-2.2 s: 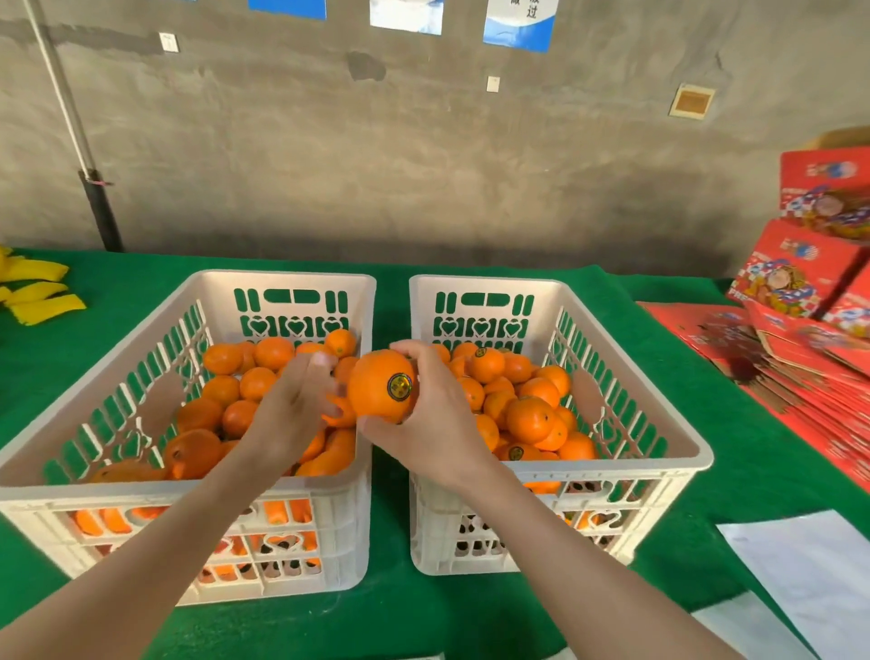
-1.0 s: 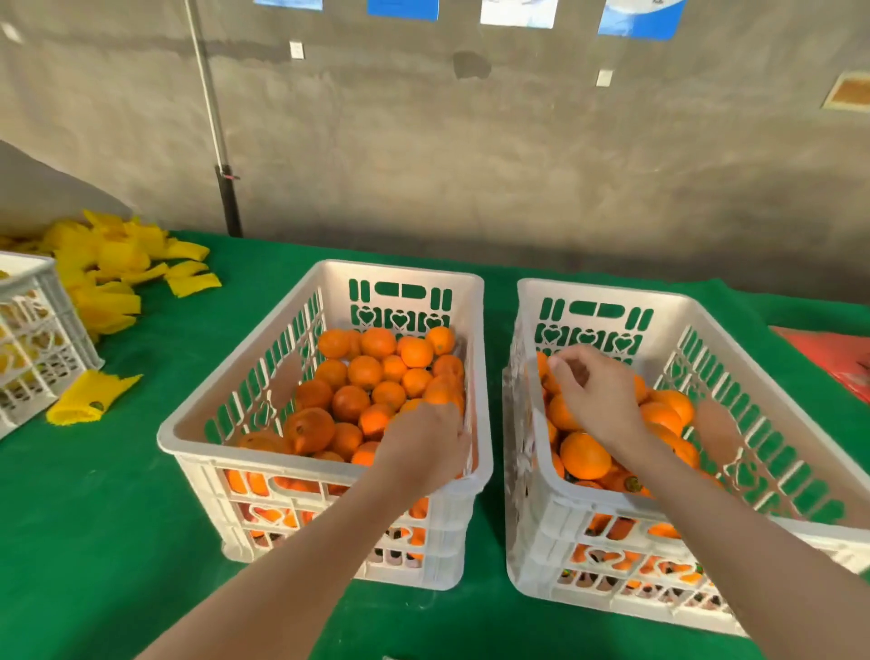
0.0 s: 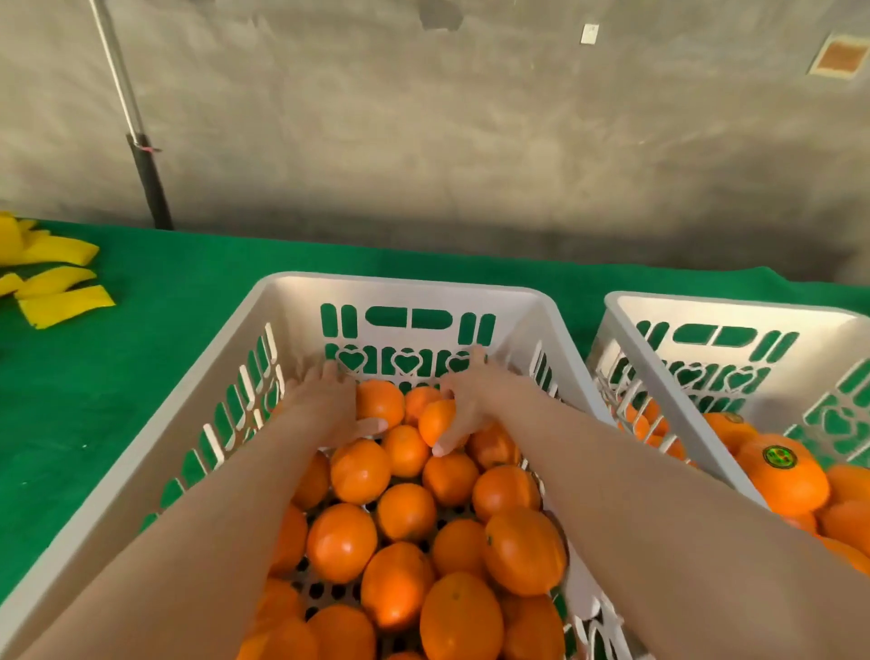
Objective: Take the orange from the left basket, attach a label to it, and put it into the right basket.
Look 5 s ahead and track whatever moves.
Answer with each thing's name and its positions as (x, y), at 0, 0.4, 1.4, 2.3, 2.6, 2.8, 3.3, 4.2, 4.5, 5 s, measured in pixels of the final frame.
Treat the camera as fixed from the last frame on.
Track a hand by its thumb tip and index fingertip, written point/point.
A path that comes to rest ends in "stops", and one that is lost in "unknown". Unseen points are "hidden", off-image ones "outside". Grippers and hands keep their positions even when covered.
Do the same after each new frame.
pair of oranges: hidden hidden (309, 442) (312, 446) (312, 481) (313, 511) (318, 618) hidden hidden hidden
orange: hidden hidden (406, 453) (407, 438) (436, 504) (442, 589) hidden hidden hidden hidden
orange: hidden hidden hidden hidden hidden hidden (433, 488) (428, 434) (434, 447) (283, 574)
pair of oranges: hidden hidden hidden hidden hidden hidden (509, 497) (476, 432) (484, 402) outside
left hand: (385, 423)/(356, 369) (381, 422)/(359, 374) (288, 464)/(333, 402) (304, 479)/(328, 422) (299, 533)/(312, 467) unknown
right hand: (435, 449)/(430, 376) (427, 459)/(437, 393) (429, 474)/(414, 418) (408, 472)/(393, 405) (435, 542)/(396, 468) outside/(391, 540) (504, 590)/(551, 568) (467, 458)/(468, 396) (456, 381)/(460, 311) (355, 645)/(362, 509)

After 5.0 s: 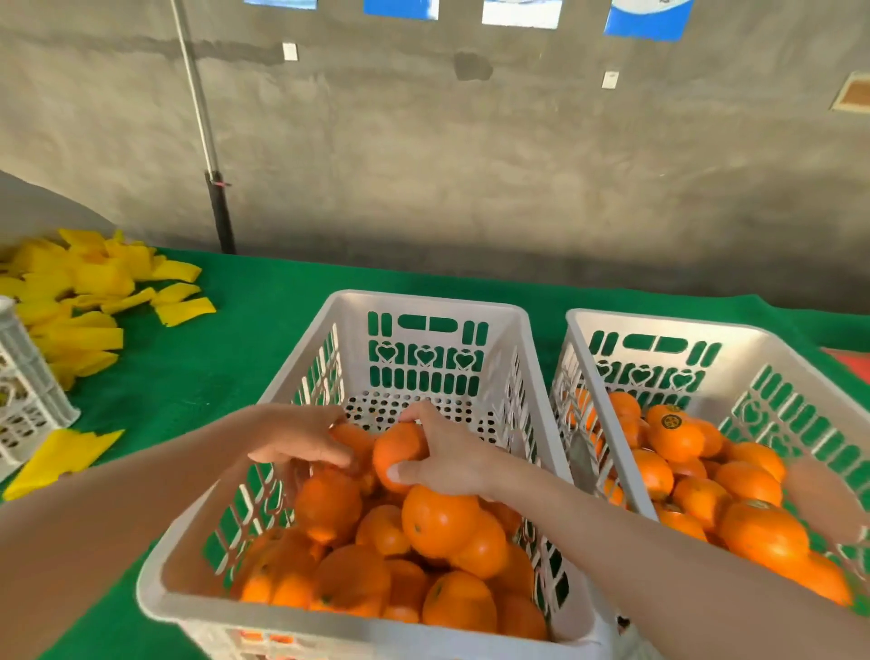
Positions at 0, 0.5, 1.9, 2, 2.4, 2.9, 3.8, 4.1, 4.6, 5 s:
orange: (348, 449) (364, 471) hidden hidden hidden hidden hidden hidden hidden hidden
left hand: (357, 472)/(359, 440) (370, 491)/(353, 478) outside outside outside outside outside outside outside outside
right hand: (385, 471)/(391, 416) (406, 456)/(421, 438) outside outside outside outside outside outside outside outside

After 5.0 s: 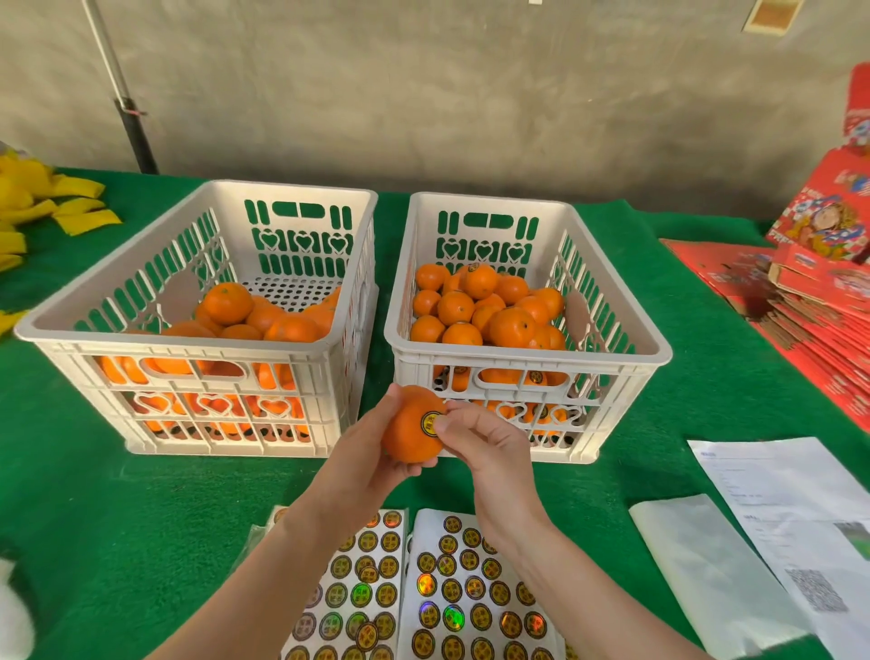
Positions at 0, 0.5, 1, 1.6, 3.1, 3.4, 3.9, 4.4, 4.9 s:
orange: (413, 423) (415, 421) (428, 394) (471, 312) hidden hidden hidden hidden hidden
orange: hidden hidden hidden hidden (288, 251) (319, 318) (443, 494) (441, 481) (432, 484)
sheet of round stickers: (476, 592) (476, 592) (476, 592) (476, 592) (476, 592) (481, 597) (491, 596) (485, 612) (470, 599)
round holographic sticker: (431, 423) (431, 422) (441, 394) (464, 314) hidden hidden hidden hidden hidden
round holographic sticker: hidden hidden hidden hidden (455, 524) (455, 524) (476, 505) (482, 507) hidden
left hand: (401, 391)/(423, 406) (404, 391)/(423, 394) (413, 360)/(448, 367) (425, 297)/(434, 287) (322, 243)/(301, 251) (335, 320)/(334, 305) (446, 462)/(451, 475) (444, 455)/(464, 470) (435, 456)/(448, 468)
right hand: (432, 424)/(434, 432) (427, 422)/(429, 436) (393, 437)/(436, 349) (464, 355)/(455, 323) (476, 512)/(462, 491) (451, 505)/(454, 519) (472, 495)/(469, 487) (477, 497)/(472, 499) (482, 485)/(484, 491)

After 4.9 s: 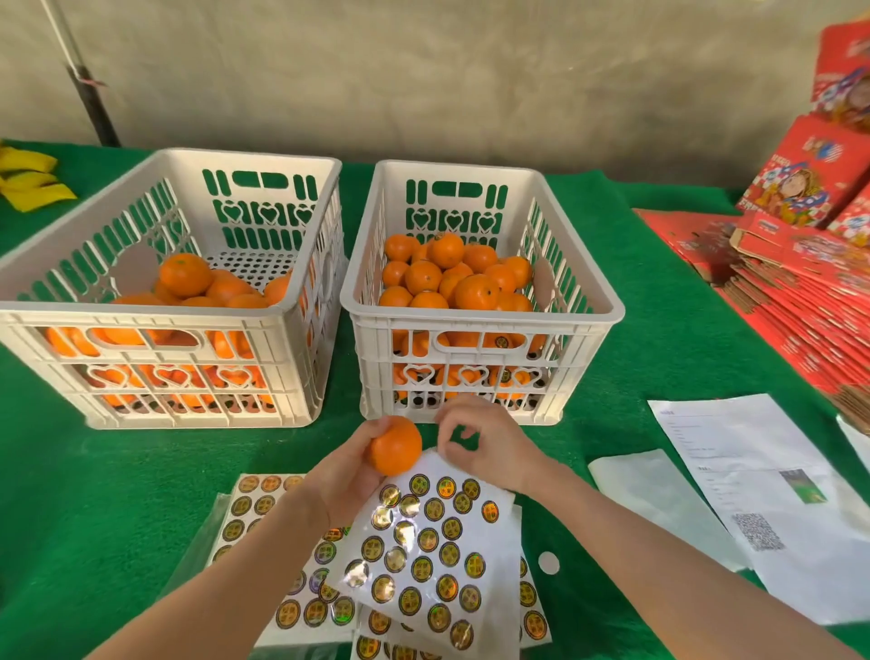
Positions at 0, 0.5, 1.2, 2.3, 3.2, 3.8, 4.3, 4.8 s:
orange: (393, 445) (392, 421) (359, 389) (479, 221) hidden hidden hidden hidden
sheet of round stickers: (423, 547) (412, 539) (412, 539) (412, 539) (412, 539) (401, 534) (388, 519) (390, 519)
round holographic sticker: hidden hidden (379, 395) (494, 215) hidden hidden hidden hidden
round holographic sticker: hidden hidden hidden hidden hidden hidden (420, 458) (427, 442)
left hand: (393, 417)/(411, 431) (389, 407)/(408, 414) (359, 377)/(388, 366) (393, 245)/(404, 230) (411, 275)/(412, 268) (416, 436)/(387, 397) (381, 458)/(394, 470) (381, 462)/(391, 463)
right hand: (441, 444)/(442, 449) (392, 453)/(405, 360) (379, 390)/(375, 399) (461, 249)/(482, 196) (426, 458)/(462, 476) (395, 449)/(405, 453) (427, 457)/(413, 445) (426, 441)/(425, 438)

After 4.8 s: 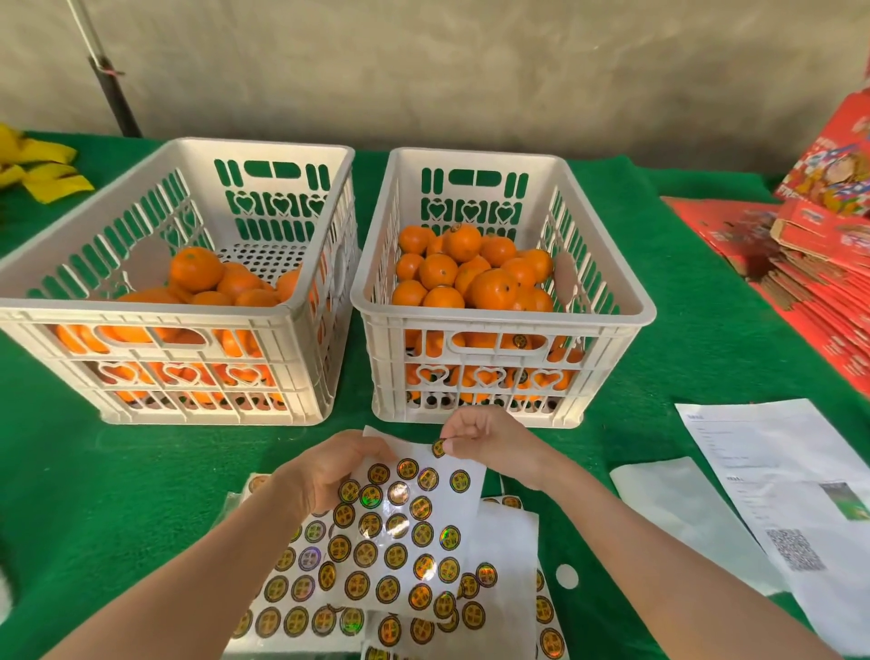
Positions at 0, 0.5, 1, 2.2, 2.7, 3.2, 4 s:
orange: (196, 268) (196, 268) (196, 268) (191, 252) (176, 196) (291, 258) (344, 282)
sheet of round stickers: (401, 528) (420, 523) (421, 467) stops
round holographic sticker: (440, 448) (460, 449) (418, 416) (227, 198) (253, 195) (324, 270) (368, 298)
left hand: (392, 466)/(403, 466) (372, 407)/(396, 444) (405, 432)/(402, 420) (214, 273)/(213, 247) (174, 192)/(226, 200) (291, 224)/(333, 228) (333, 255)/(366, 248)
right hand: (439, 446)/(439, 444) (456, 453)/(460, 448) (416, 411)/(419, 414) (238, 245)/(215, 180) (237, 182)/(235, 172) (308, 258)/(300, 265) (340, 284)/(386, 242)

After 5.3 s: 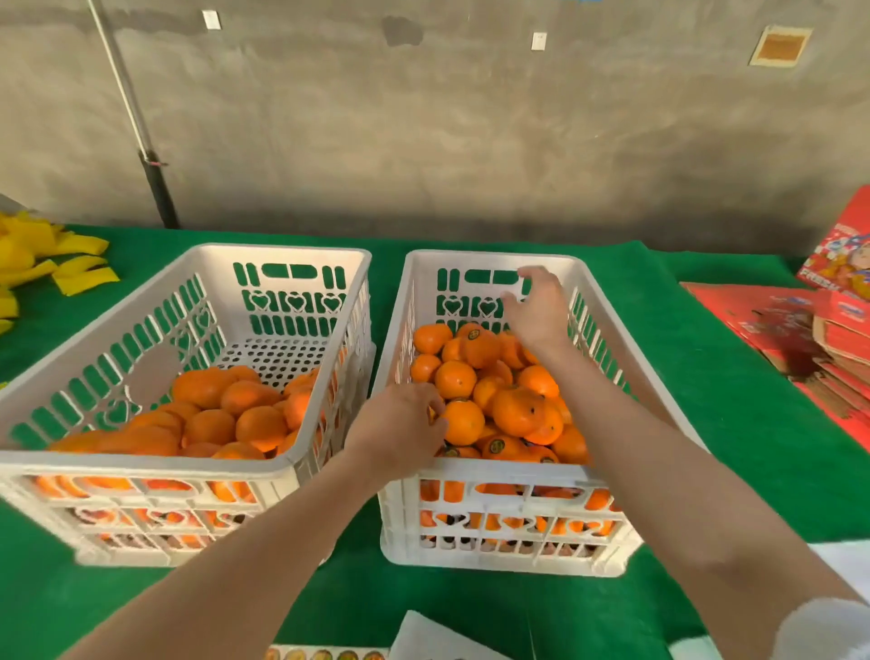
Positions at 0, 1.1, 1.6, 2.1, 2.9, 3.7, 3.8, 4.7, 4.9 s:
orange: hidden hidden hidden hidden hidden (154, 443) (155, 441) (221, 383) (281, 393)
sheet of round stickers: (442, 642) outside outside outside outside hidden hidden hidden hidden
round holographic sticker: hidden outside outside outside (312, 497) (236, 317) (240, 316) (285, 283) (286, 294)
left hand: (447, 408)/(447, 403) outside outside/(439, 638) outside/(453, 633) (321, 507)/(330, 511) (180, 449)/(167, 450) (175, 447)/(164, 451) (180, 417)/(270, 339) (270, 379)/(320, 369)
right hand: (509, 293)/(522, 271) (439, 607)/(447, 616) outside outside (328, 502)/(319, 492) (235, 377)/(233, 311) (236, 377)/(234, 309) (212, 431)/(282, 284) (267, 431)/(277, 299)

